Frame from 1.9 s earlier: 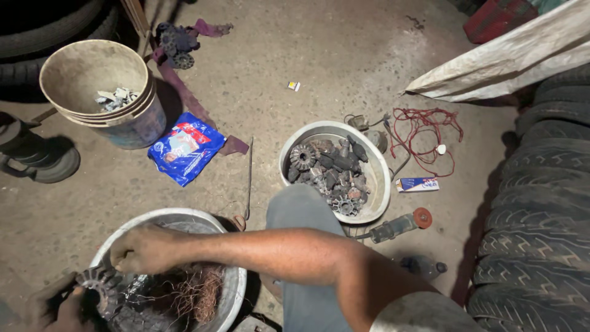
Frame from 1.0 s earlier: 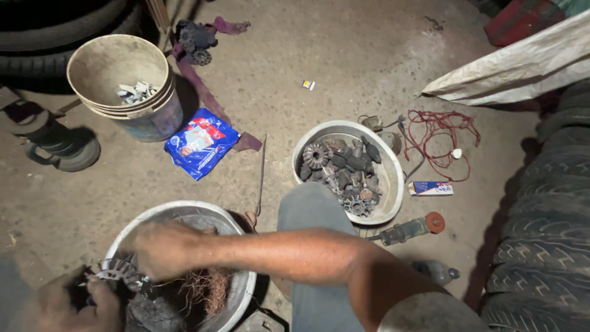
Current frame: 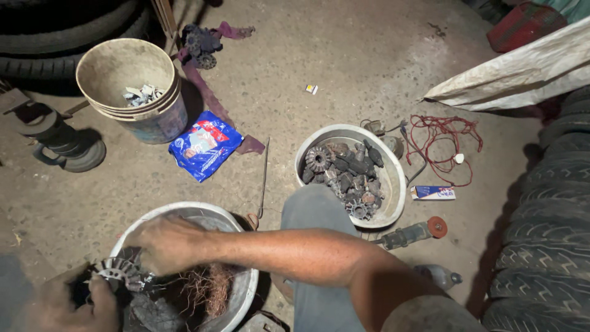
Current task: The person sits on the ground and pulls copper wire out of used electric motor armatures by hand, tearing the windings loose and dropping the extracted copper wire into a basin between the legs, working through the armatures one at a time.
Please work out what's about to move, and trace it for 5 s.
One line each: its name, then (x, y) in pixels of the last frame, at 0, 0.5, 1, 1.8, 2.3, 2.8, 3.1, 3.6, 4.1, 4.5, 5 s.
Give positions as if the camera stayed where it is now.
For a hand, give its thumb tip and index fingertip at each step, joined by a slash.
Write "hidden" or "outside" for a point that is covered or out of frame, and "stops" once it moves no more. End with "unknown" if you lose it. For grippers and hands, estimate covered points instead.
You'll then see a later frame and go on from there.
round toothed metal motor armature with copper windings: (115, 279) (120, 275) (92, 288) (140, 256) (125, 263) (128, 256) (117, 263) (135, 257) (110, 262) (140, 251) (153, 251)
left hand: (100, 285)/(86, 275) (98, 277)/(91, 273) (99, 275)/(82, 269) (122, 255)/(113, 246) (112, 259)/(100, 248) (118, 256)/(107, 245) (108, 259)/(99, 252) (117, 255)/(105, 246) (106, 257)/(95, 251) (131, 251)/(121, 241) (136, 247)/(124, 236)
right hand: (157, 257)/(137, 246) (158, 250)/(159, 253) (151, 257)/(146, 251) (164, 234)/(159, 231) (175, 223)/(177, 220) (164, 231)/(164, 227) (172, 221)/(175, 220) (164, 240)/(156, 236) (180, 226)/(178, 223) (173, 241)/(155, 225) (171, 238)/(163, 233)

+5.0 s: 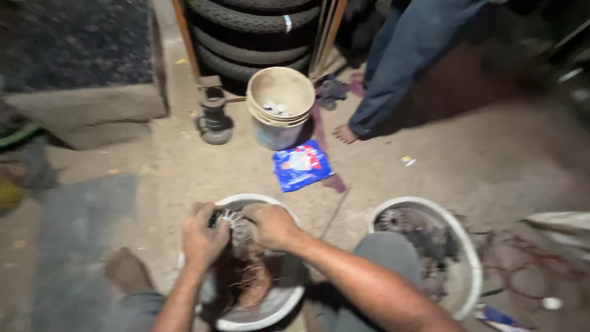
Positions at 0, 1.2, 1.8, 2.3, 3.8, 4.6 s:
round toothed metal motor armature with copper windings: (231, 228) (226, 216) (226, 219) (224, 219) stops
right hand: (249, 224)/(244, 218) (265, 203)/(268, 201) (257, 210)/(258, 208) (255, 211)/(256, 209) (251, 224)/(244, 212) (257, 208)/(259, 207)

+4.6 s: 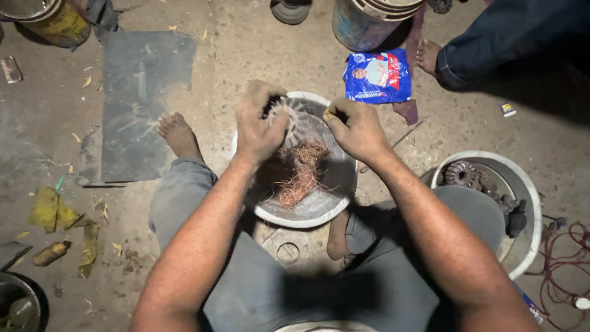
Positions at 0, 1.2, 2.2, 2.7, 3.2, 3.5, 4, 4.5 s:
round toothed metal motor armature with copper windings: (285, 120) (286, 118) (280, 102) (277, 93) (272, 120) (278, 139) (263, 191) (281, 138)
left hand: (284, 109)/(283, 97) (276, 107)/(278, 94) (336, 55)/(328, 54) (258, 69)/(287, 60) (249, 96)/(286, 88) (253, 118)/(278, 116) (248, 167)/(269, 161) (274, 108)/(284, 114)
right hand: (326, 118)/(328, 117) (311, 130)/(306, 113) (335, 91)/(339, 89) (310, 106)/(309, 106) (307, 139)/(303, 127) (311, 141)/(308, 123) (332, 60)/(334, 44) (316, 109)/(317, 98)

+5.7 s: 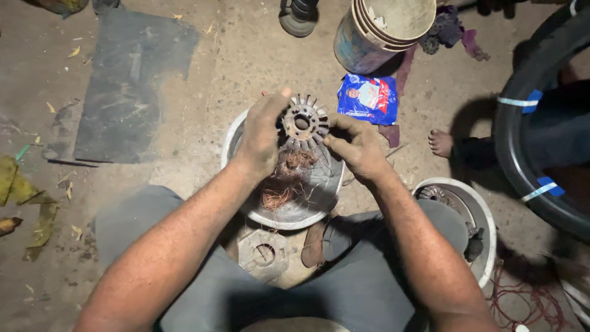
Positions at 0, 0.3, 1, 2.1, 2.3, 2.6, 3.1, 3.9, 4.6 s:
round toothed metal motor armature with copper windings: (302, 123) (278, 127) (265, 158) (319, 119) (323, 121) (326, 115) (334, 109) (373, 134) (427, 114)
left hand: (282, 93)/(294, 103) (232, 76)/(286, 95) (211, 80)/(285, 123) (295, 108)/(308, 101) (304, 119)/(315, 105) (314, 136)/(313, 94) (326, 134)/(322, 129) (355, 149)/(361, 147) (413, 130)/(422, 124)
right hand: (325, 140)/(317, 126) (308, 151)/(308, 142) (309, 178)/(304, 173) (336, 140)/(336, 129) (343, 123)/(332, 126) (351, 114)/(338, 117) (358, 112)/(341, 113) (392, 143)/(371, 147) (427, 129)/(414, 121)

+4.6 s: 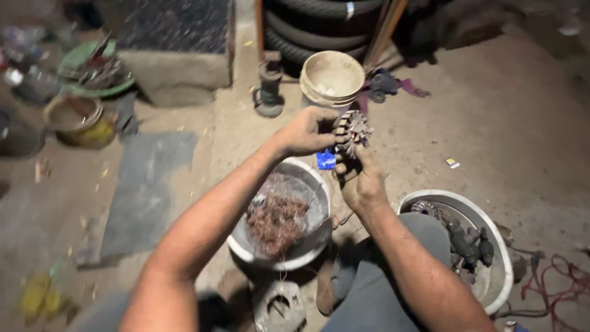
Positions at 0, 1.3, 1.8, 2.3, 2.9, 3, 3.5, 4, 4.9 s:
round toothed metal motor armature with copper windings: (351, 133) hidden (353, 170) (307, 192) (283, 176) (283, 175) (287, 160) (287, 162) (291, 183)
left hand: (342, 144)/(347, 138) (362, 191)/(365, 166) (362, 141)/(345, 107) (303, 173)/(307, 177) (267, 173)/(280, 169) (269, 172)/(280, 169) (265, 149)/(281, 149) (293, 161)/(292, 146) (286, 167)/(291, 170)

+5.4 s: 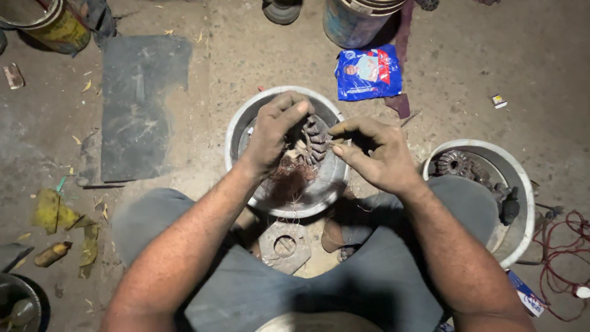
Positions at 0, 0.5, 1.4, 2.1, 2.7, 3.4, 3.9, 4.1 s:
round toothed metal motor armature with copper windings: (307, 138) (303, 132) (298, 125) (291, 116) (286, 119) (289, 130) (266, 114) (280, 126)
left hand: (303, 108)/(309, 116) (311, 117)/(300, 116) (295, 92)/(283, 100) (298, 96)/(280, 100) (287, 89)/(274, 98) (293, 101)/(289, 111) (274, 85)/(270, 97) (288, 103)/(282, 112)
right hand: (338, 147)/(335, 132) (335, 142)/(338, 140) (339, 137)/(341, 132) (325, 135)/(324, 124) (353, 126)/(343, 118) (335, 125)/(329, 118) (361, 104)/(357, 96) (336, 123)/(337, 100)

